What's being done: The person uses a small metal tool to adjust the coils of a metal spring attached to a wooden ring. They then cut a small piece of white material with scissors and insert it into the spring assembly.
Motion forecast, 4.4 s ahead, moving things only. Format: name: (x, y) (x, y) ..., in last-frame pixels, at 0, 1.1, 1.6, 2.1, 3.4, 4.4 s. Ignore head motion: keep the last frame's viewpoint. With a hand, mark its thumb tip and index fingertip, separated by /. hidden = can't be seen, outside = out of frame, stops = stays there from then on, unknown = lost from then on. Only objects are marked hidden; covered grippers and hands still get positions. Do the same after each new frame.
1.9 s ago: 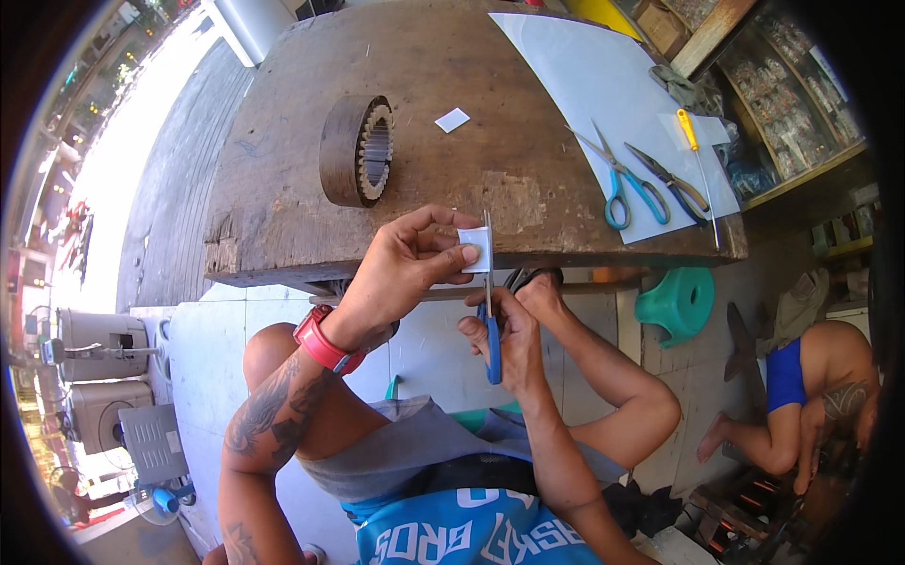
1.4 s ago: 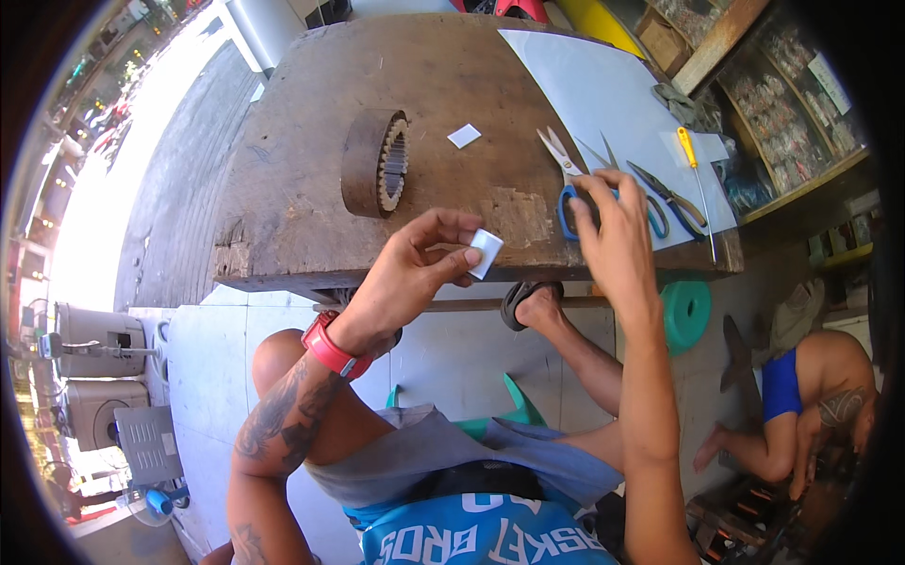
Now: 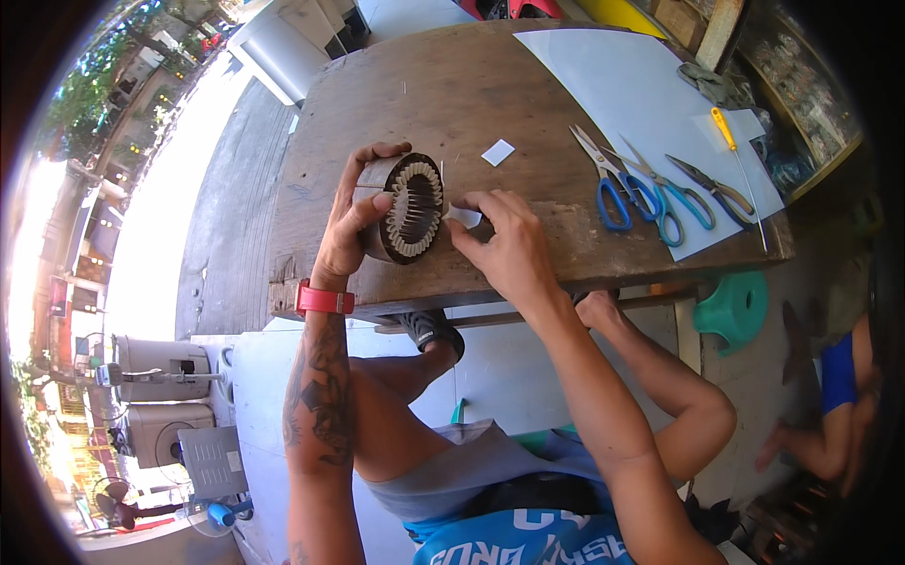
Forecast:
left hand: (383, 199)/(396, 150) (397, 194)/(408, 147) (407, 193)/(416, 147) (403, 194)/(413, 147) (392, 210)/(371, 228) (390, 202)/(386, 213)
right hand: (455, 225)/(464, 204) (452, 221)/(446, 194) (460, 222)/(461, 204) (451, 241)/(457, 212) (441, 254)/(452, 208) (445, 247)/(447, 210)

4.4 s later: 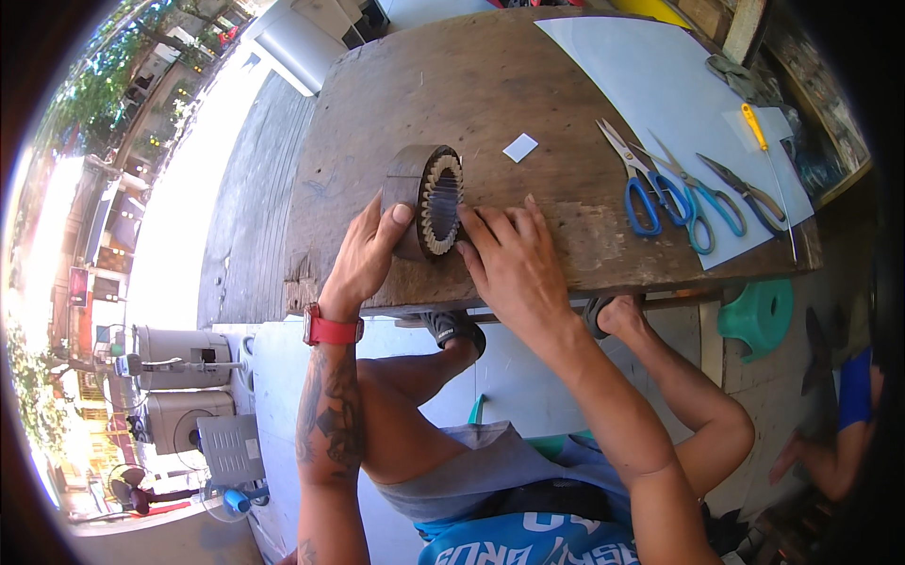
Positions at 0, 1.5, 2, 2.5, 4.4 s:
slotted metal ring (motor stator): (423, 202) (462, 242) (463, 237) (433, 207) (448, 216)
dark blue-handled scissors: (641, 177) (510, 346) (504, 342) (568, 324) (601, 186)
left hand: (404, 202)/(403, 211) (492, 220)/(476, 186) (497, 221)/(479, 188) (423, 141)/(430, 167) (401, 131)/(449, 168)
right hand: (463, 248)/(466, 208) (499, 331)/(497, 294) (496, 322)/(497, 294) (554, 332)/(559, 288) (589, 173)/(597, 148)

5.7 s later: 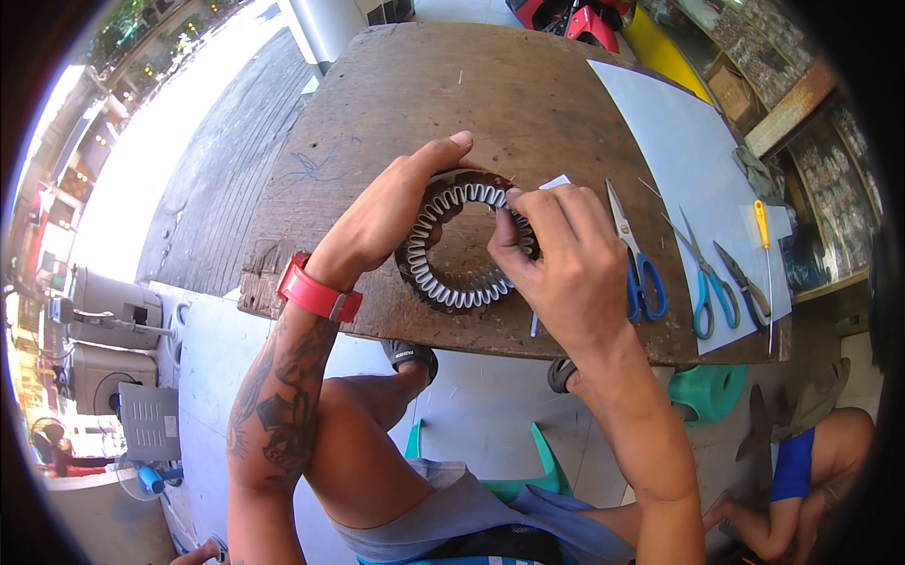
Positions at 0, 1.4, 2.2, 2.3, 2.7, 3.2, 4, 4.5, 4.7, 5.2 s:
slotted metal ring (motor stator): (464, 240) (468, 241) (480, 249) (481, 254) (504, 251) (517, 271) (549, 263) (572, 258) (582, 256) (585, 257)
left hand: (457, 138)/(477, 181) (455, 132)/(475, 177) (495, 178)/(497, 171) (496, 200)/(527, 177) (552, 224)/(552, 201) (568, 244)/(573, 221) (601, 289)/(574, 254) (656, 272)/(583, 219) (640, 280)/(574, 216) (639, 280)/(586, 215)
right hand: (511, 220)/(518, 211) (493, 257)/(531, 164) (467, 357)/(560, 256) (480, 369)/(550, 285) (503, 364)/(534, 303) (509, 362)/(538, 304) (524, 368)/(545, 327) (526, 382)/(539, 339) (527, 383)/(537, 337) (571, 365)/(600, 314)

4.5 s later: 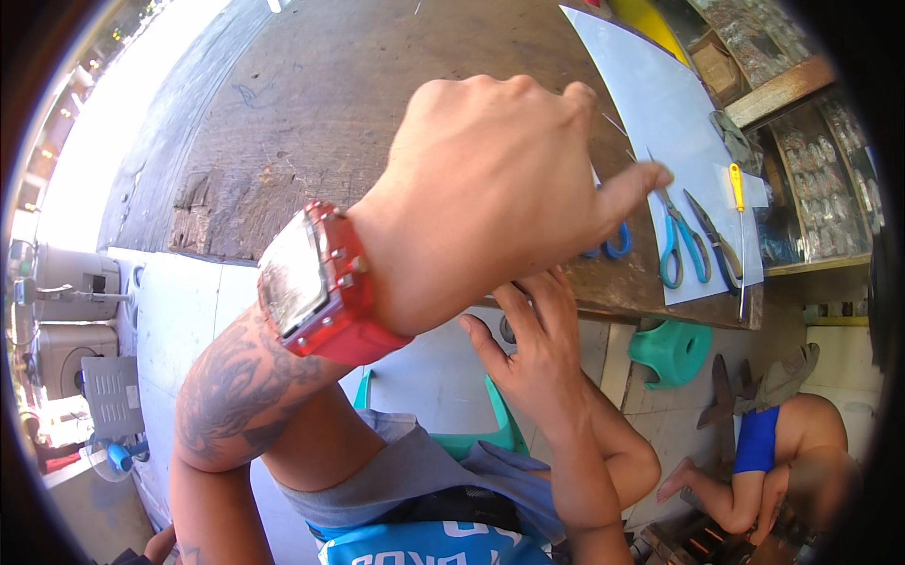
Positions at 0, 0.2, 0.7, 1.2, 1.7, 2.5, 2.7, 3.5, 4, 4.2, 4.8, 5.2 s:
slotted metal ring (motor stator): (519, 170) (530, 167) (533, 170) (519, 212) (512, 214) (508, 207) (512, 203) (519, 211) (516, 211) (513, 210) (512, 210) (522, 202)
dark blue-handled scissors: (617, 237) (617, 237) (617, 237) (611, 218) (618, 210) (611, 329) (583, 357) (551, 375) (546, 367) (542, 361) (533, 359) (523, 350)
left hand: (620, 193)/(534, 134) (599, 193)/(523, 128) (598, 196)/(537, 128) (581, 158)/(545, 143) (583, 158)/(555, 145) (573, 168)/(559, 165) stops
right hand: (469, 321)/(483, 270) (471, 322)/(481, 269) (520, 302)/(553, 246) (577, 250)/(609, 208) (594, 241)/(614, 222) (653, 379)/(631, 348) (608, 430)/(606, 379) (531, 437)/(572, 404) (527, 436)/(565, 392) (515, 429)/(561, 388) (501, 425)/(548, 383) (477, 419)/(529, 370)

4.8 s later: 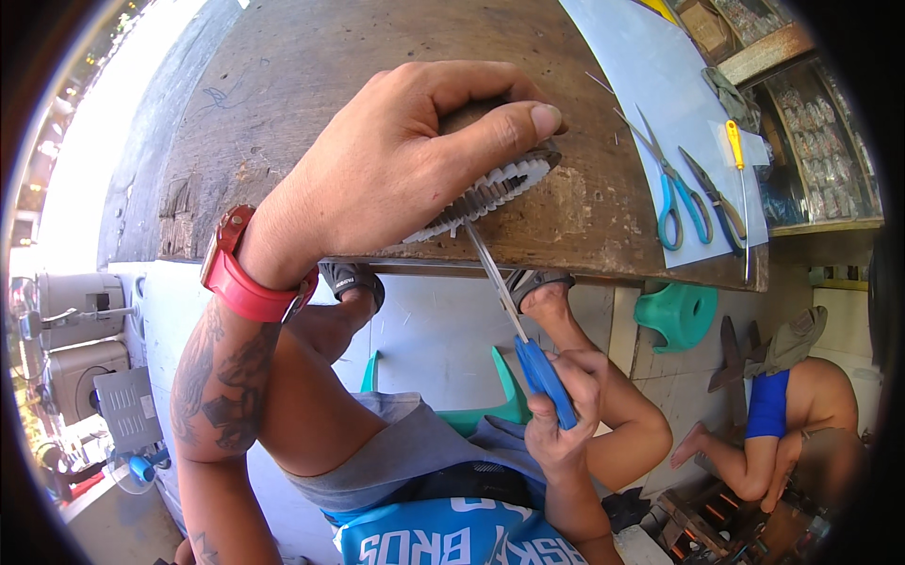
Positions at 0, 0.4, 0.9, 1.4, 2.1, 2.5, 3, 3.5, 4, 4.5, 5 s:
slotted metal ring (motor stator): (486, 178) (498, 169) (501, 161) (485, 172) (485, 173) (485, 182) (485, 183) (476, 181) stops
dark blue-handled scissors: (523, 333) (510, 328) (523, 322) (512, 329) (485, 320) (502, 326) (648, 223) (538, 382) (507, 363) (495, 330) (483, 322)
left hand: (542, 127)/(535, 124) (546, 132)/(532, 129) (548, 133)/(531, 132) (532, 123)/(529, 130) (541, 126)/(531, 125) (527, 123)/(525, 130) (517, 124)/(524, 136) (524, 139)/(530, 142) (522, 140)/(527, 137) (519, 142)/(525, 149) (518, 141)/(525, 150)
right hand: (499, 403)/(546, 357) (472, 399)/(523, 344) (480, 389)/(535, 332) (500, 398)/(529, 360) (482, 349)/(495, 325) (501, 354)/(502, 329) (665, 242)/(669, 209) (526, 389)/(559, 329) (476, 361)/(495, 301) (461, 333)/(472, 279) (463, 339)/(475, 256)

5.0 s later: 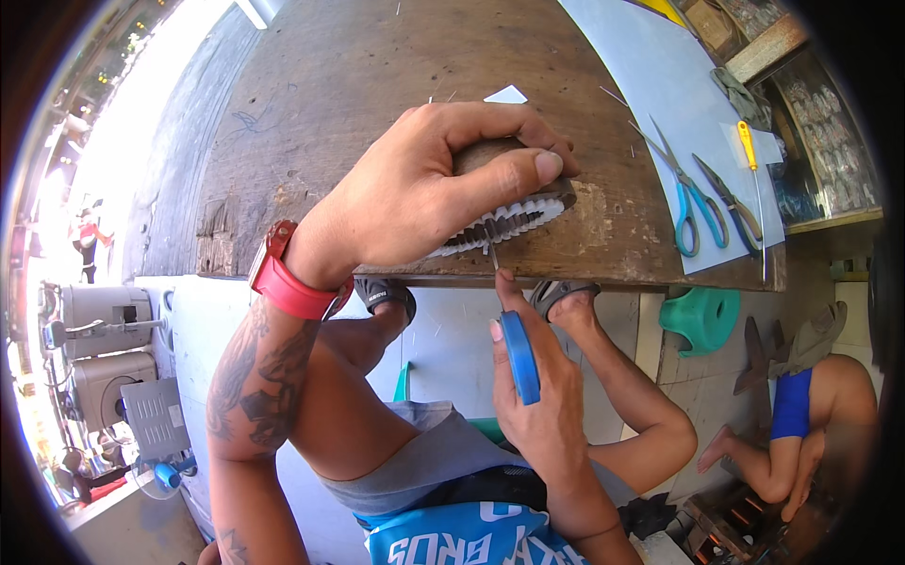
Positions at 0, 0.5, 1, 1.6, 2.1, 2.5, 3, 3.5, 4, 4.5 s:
slotted metal ring (motor stator): (503, 205) (507, 203) (523, 197) (513, 200) (503, 204) (504, 202) (510, 202) (518, 197) (522, 195) (526, 193)
dark blue-handled scissors: (513, 332) (525, 328) (528, 330) (539, 316) (553, 351) (526, 326) (527, 315) (527, 312) (552, 325) (548, 305)
left hand: (541, 168)/(547, 173) (550, 164)/(549, 162) (547, 155)/(546, 160) (548, 152)/(548, 163) (535, 156)/(547, 171) (540, 158)/(550, 170) (545, 162)/(549, 170) (548, 156)/(547, 166) (550, 151)/(547, 161) (556, 152)/(549, 159)
right hand: (495, 348)/(506, 271) (490, 342)/(502, 271) (494, 351)/(505, 273) (510, 345)/(512, 266) (516, 366)/(533, 303) (504, 358)/(513, 279) (518, 350)/(513, 273) (509, 357)/(508, 279) (530, 354)/(529, 286) (545, 332)/(536, 269)

